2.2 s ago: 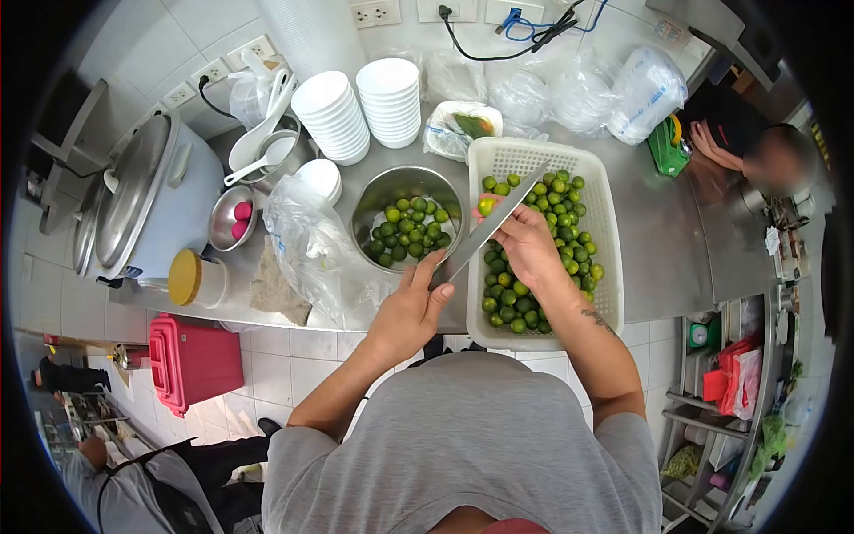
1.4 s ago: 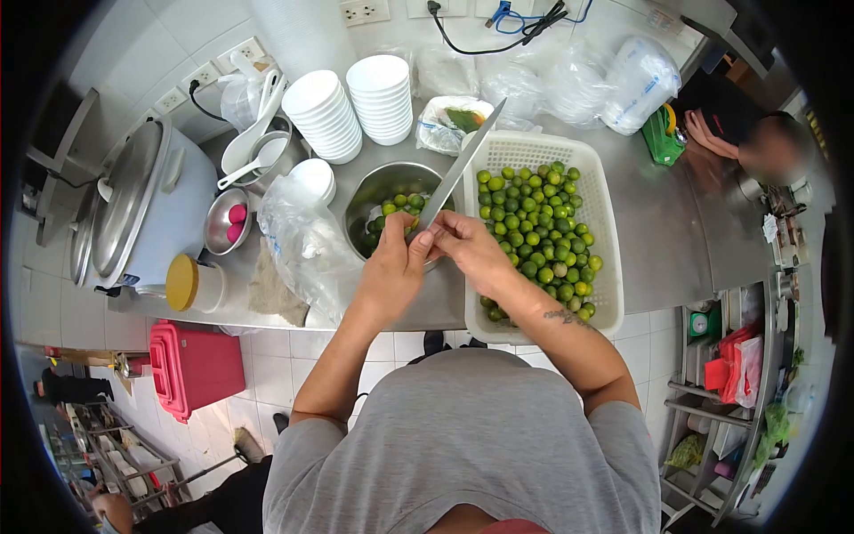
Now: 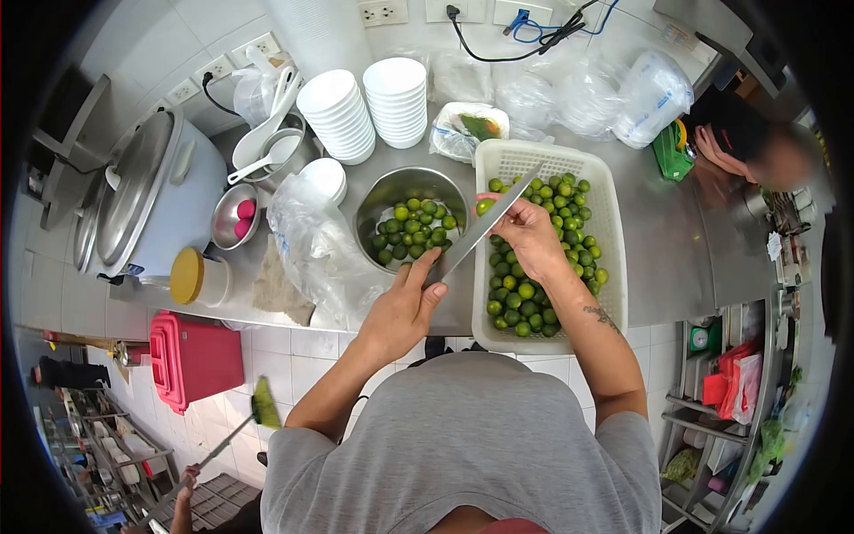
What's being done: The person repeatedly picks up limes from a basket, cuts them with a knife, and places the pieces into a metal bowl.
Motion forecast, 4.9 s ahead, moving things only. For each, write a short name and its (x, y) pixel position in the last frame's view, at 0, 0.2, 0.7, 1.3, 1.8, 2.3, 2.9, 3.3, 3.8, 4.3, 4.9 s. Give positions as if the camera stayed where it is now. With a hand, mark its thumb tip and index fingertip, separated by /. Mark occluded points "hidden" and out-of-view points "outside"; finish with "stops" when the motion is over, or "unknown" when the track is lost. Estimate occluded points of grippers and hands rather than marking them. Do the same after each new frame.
long kitchen knife: (467, 243) (453, 225) (457, 233) (433, 216) (439, 220) (467, 241) (447, 210) (425, 218) (459, 216) (474, 246) (484, 249)
small green lime: (486, 208) (464, 227) (463, 212) hidden hidden hidden hidden hidden hidden hidden hidden
small green lime: hidden hidden hidden hidden (505, 247) (483, 214) (434, 233) hidden hidden hidden hidden
small green lime: hidden hidden hidden hidden hidden hidden hidden hidden (518, 191) (517, 207) (505, 210)
left hand: (442, 285)/(433, 253) (434, 268)/(421, 232) (432, 276)/(422, 242) (420, 236)/(405, 225) (428, 248)/(422, 229) (443, 284)/(439, 244) (427, 240)/(422, 228) (415, 235)/(421, 238) (450, 237)/(449, 230) (463, 287)/(453, 263) (460, 292)/(449, 261)
right hand: (487, 216)/(479, 200) (460, 235)/(450, 220) (466, 220)/(462, 209) (490, 248)/(486, 235) (507, 261)/(497, 243) (487, 217)/(482, 204) (433, 238)/(431, 230) (503, 173)/(506, 166) (524, 186)/(511, 180) (529, 210)/(512, 192) (511, 216)/(501, 201)

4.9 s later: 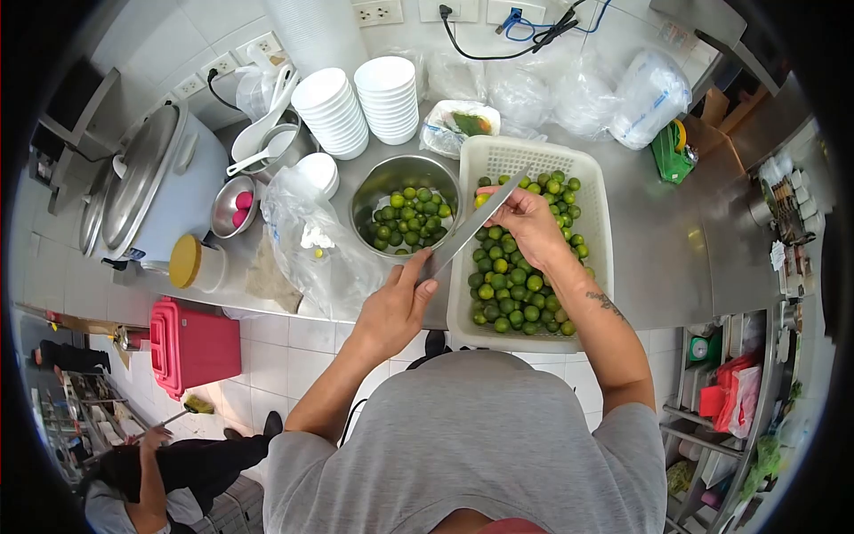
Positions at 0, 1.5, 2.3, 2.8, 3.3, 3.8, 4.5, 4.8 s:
long kitchen knife: (458, 240) (466, 248) (397, 198) (464, 244) (479, 253) (480, 227) (405, 204) (415, 203)
small green lime: hidden hidden hidden (507, 229) (504, 220) (466, 235) hidden hidden
left hand: (430, 281)/(423, 251) (446, 284)/(438, 249) (388, 223)/(384, 218) (443, 273)/(442, 246) (459, 285)/(454, 245) (463, 254)/(458, 230) (399, 225)/(396, 207) (407, 222)/(405, 209)
right hand: (488, 209)/(478, 194) (497, 214)/(488, 202) (483, 266)/(478, 252) (513, 232)/(500, 218) (512, 222)/(501, 207) (476, 241)/(466, 236) (589, 403)/(587, 409) (568, 420)/(555, 440)

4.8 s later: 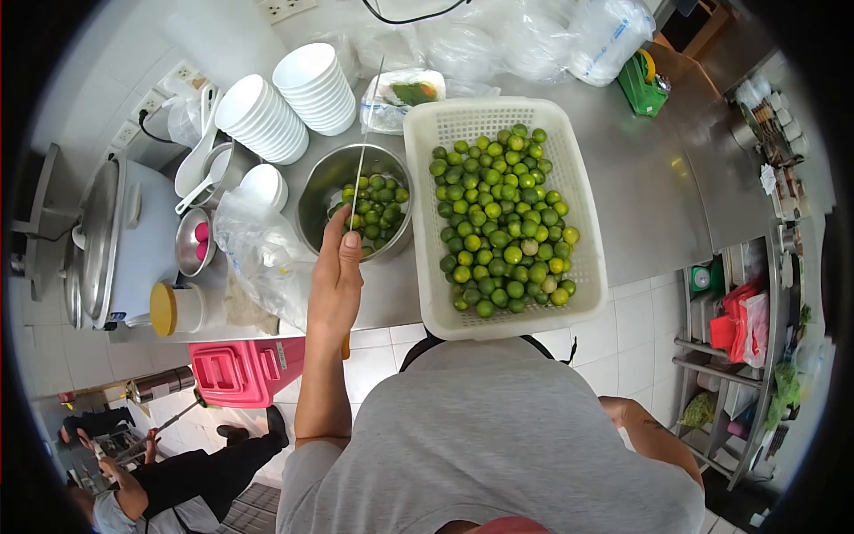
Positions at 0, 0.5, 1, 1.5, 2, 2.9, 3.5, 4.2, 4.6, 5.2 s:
long kitchen knife: (355, 203) (364, 201) (373, 201) (377, 219) (400, 229) (382, 208) (347, 194) (375, 207) (423, 238) (408, 232)
deep metal bowl: (355, 200) (355, 200) (355, 200) (355, 200) (355, 200) (355, 200) (353, 213) (352, 244) stops
small green lime: hidden hidden hidden (461, 216) (421, 176) (376, 209) hidden hidden hidden hidden
small green lime: hidden hidden hidden hidden hidden hidden hidden hidden (461, 198) (400, 233)
left hand: (349, 229)/(348, 211) (360, 226)/(354, 208) (367, 231)/(361, 210) (368, 264)/(362, 232) (384, 279)/(375, 239) (369, 259)/(355, 220) (338, 222)/(344, 219) (362, 236)/(372, 221) (404, 283)/(396, 244) (395, 282)/(378, 234)
right hand: (575, 390)/(567, 409) (573, 394)/(567, 412) (533, 239)/(520, 232) (467, 226)/(455, 210) (427, 185)/(414, 167) (382, 223)/(374, 214) (381, 264)/(387, 249) (501, 218)/(487, 208) (471, 197)/(455, 177) (402, 242)/(391, 229)

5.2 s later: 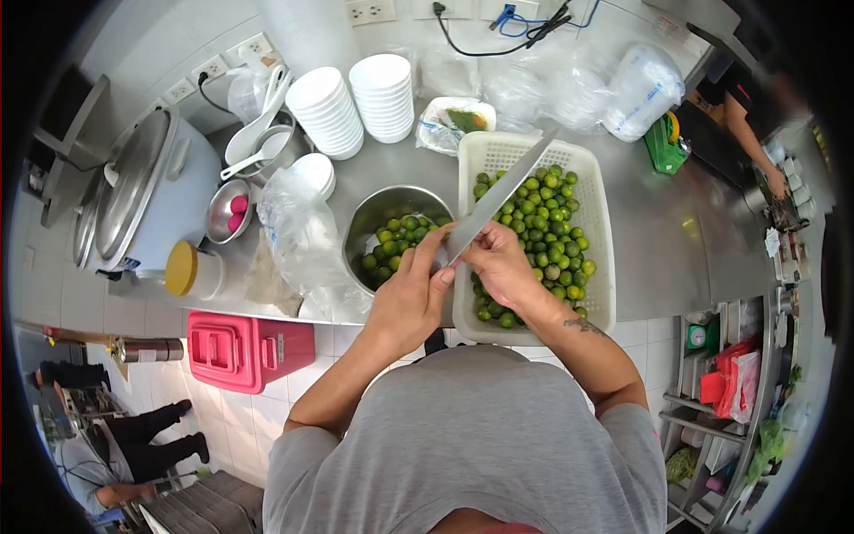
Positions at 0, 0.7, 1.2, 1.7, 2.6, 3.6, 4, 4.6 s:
long kitchen knife: (468, 230) (434, 215) (447, 225) (491, 254) (442, 218) (475, 219) (473, 224) (489, 244)
small green lime: hidden hidden (505, 201) (520, 213) hidden hidden hidden hidden
small green lime: hidden hidden hidden hidden hidden (488, 250) (485, 258) (530, 222)
left hand: (450, 270)/(441, 228) (420, 243)/(407, 241) (433, 254)/(424, 230) (472, 284)/(463, 247) (428, 247)/(424, 234) (462, 247)/(455, 229) (456, 256)/(450, 237) (471, 273)/(463, 243)
right hand: (455, 241)/(447, 229) (499, 199)/(493, 189) (513, 199)/(506, 193) (526, 220)/(520, 199) (471, 235)/(469, 215) (500, 232)/(494, 225) (485, 264)/(478, 253) (523, 221)/(513, 203)

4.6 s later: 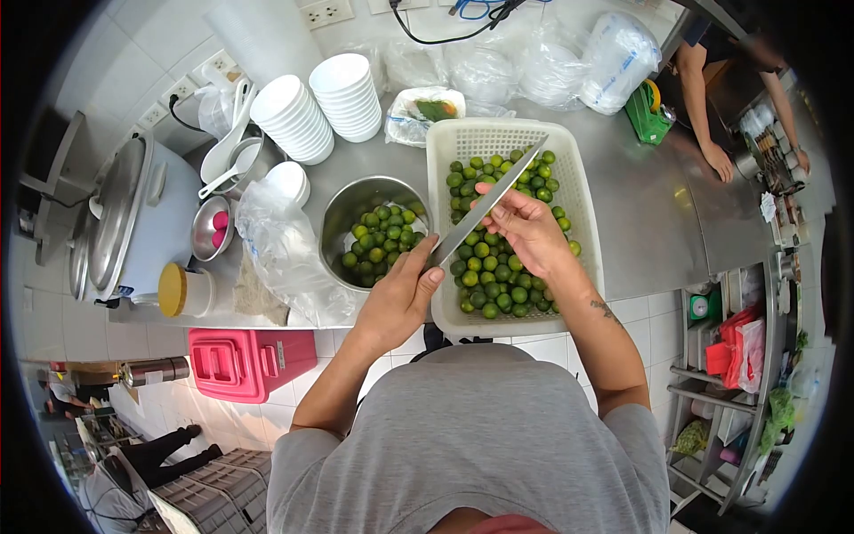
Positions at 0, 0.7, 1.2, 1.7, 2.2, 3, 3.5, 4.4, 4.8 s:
long kitchen knife: (456, 236) (457, 227) (457, 221) (453, 227) (409, 213) (467, 239) (483, 240) (402, 215) (459, 239)
small green lime: (488, 211) (452, 240) (453, 238) (447, 246) hidden hidden hidden hidden hidden
small green lime: hidden hidden hidden hidden hidden (499, 183) (481, 218) hidden hidden
left hand: (439, 269)/(431, 238) (443, 262)/(433, 230) (443, 252)/(428, 236) (436, 260)/(423, 246) (394, 242)/(388, 235) (456, 270)/(442, 239) (470, 282)/(454, 249) (398, 248)/(385, 230) (450, 273)/(434, 240)
right hand: (493, 208)/(481, 191) (444, 248)/(437, 241) (443, 246)/(439, 239) (435, 261)/(437, 257) (432, 215)/(425, 207) (508, 184)/(494, 175) (488, 221)/(475, 214) (469, 191)/(462, 180) (502, 178)/(487, 167)

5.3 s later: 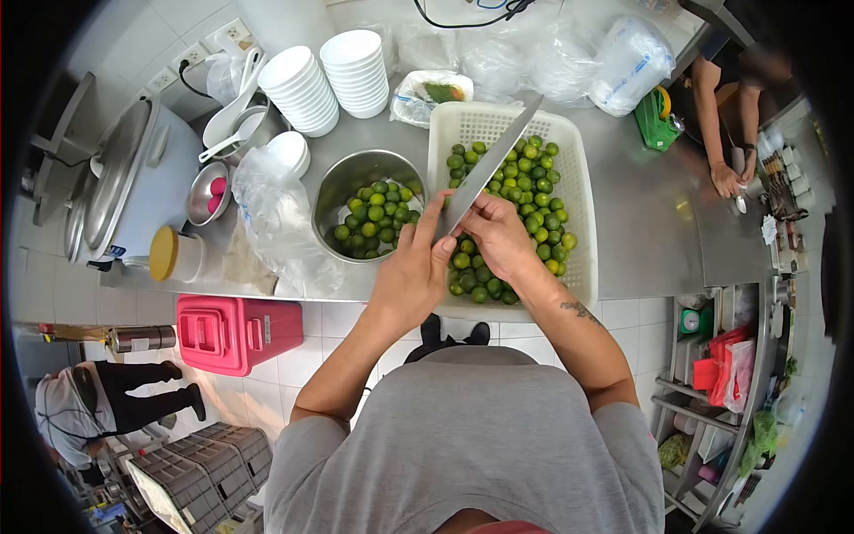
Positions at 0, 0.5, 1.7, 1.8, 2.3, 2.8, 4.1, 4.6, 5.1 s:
long kitchen knife: (464, 199) (404, 196) (468, 221) (466, 218) (434, 202) (415, 199) (478, 200) (383, 191) (473, 215)
small green lime: hidden hidden (477, 188) (462, 197) (422, 225) hidden hidden hidden hidden
left hand: (448, 238)/(438, 199) (401, 222)/(389, 209) (453, 263)/(437, 222) (449, 259)/(431, 219) (421, 237)/(408, 217) (406, 230)/(393, 204) (461, 243)/(449, 208) (377, 219)/(360, 195) (458, 243)/(450, 219)
right hand: (454, 207)/(441, 198) (458, 181)/(449, 166) (488, 186)/(474, 177) (473, 197)/(460, 189) (430, 222)/(419, 224) (486, 225)/(481, 210) (466, 218)/(453, 215) (519, 190)/(514, 180) (517, 189)/(502, 173)

